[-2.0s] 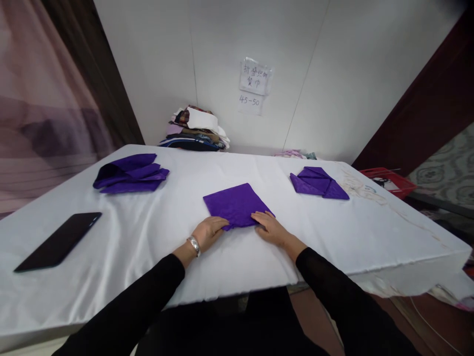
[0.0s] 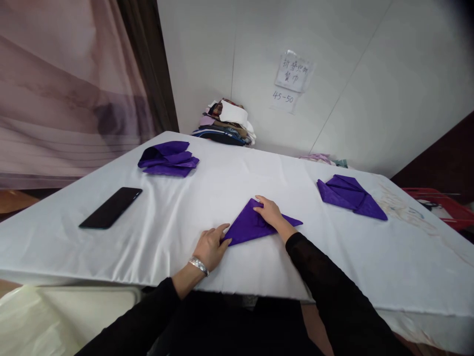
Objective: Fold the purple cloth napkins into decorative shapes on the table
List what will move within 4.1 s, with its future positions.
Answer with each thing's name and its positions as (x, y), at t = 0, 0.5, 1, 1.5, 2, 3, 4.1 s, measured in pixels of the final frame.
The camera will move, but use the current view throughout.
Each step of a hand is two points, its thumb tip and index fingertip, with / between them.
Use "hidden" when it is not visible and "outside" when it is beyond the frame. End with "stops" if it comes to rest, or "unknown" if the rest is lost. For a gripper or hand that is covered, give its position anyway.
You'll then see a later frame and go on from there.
left hand: (229, 239)/(230, 226) (225, 235)/(227, 223) (254, 225)/(254, 214) (268, 230)/(257, 211) (268, 230)/(257, 211) (266, 229)/(261, 209) (214, 225)/(217, 224)
right hand: (255, 208)/(254, 197) (255, 207)/(255, 196) (256, 206)/(257, 196) (262, 205)/(261, 196) (286, 207)/(285, 200) (260, 209)/(261, 199) (264, 208)/(264, 196)

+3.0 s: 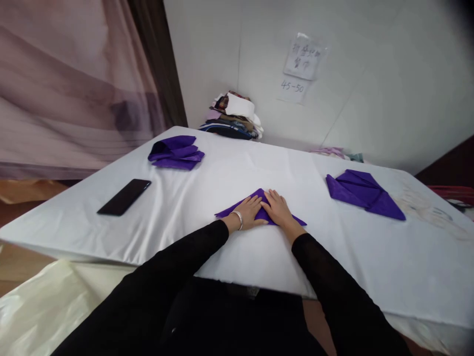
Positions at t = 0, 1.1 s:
left hand: (267, 222)/(263, 203) (216, 216)/(219, 216)

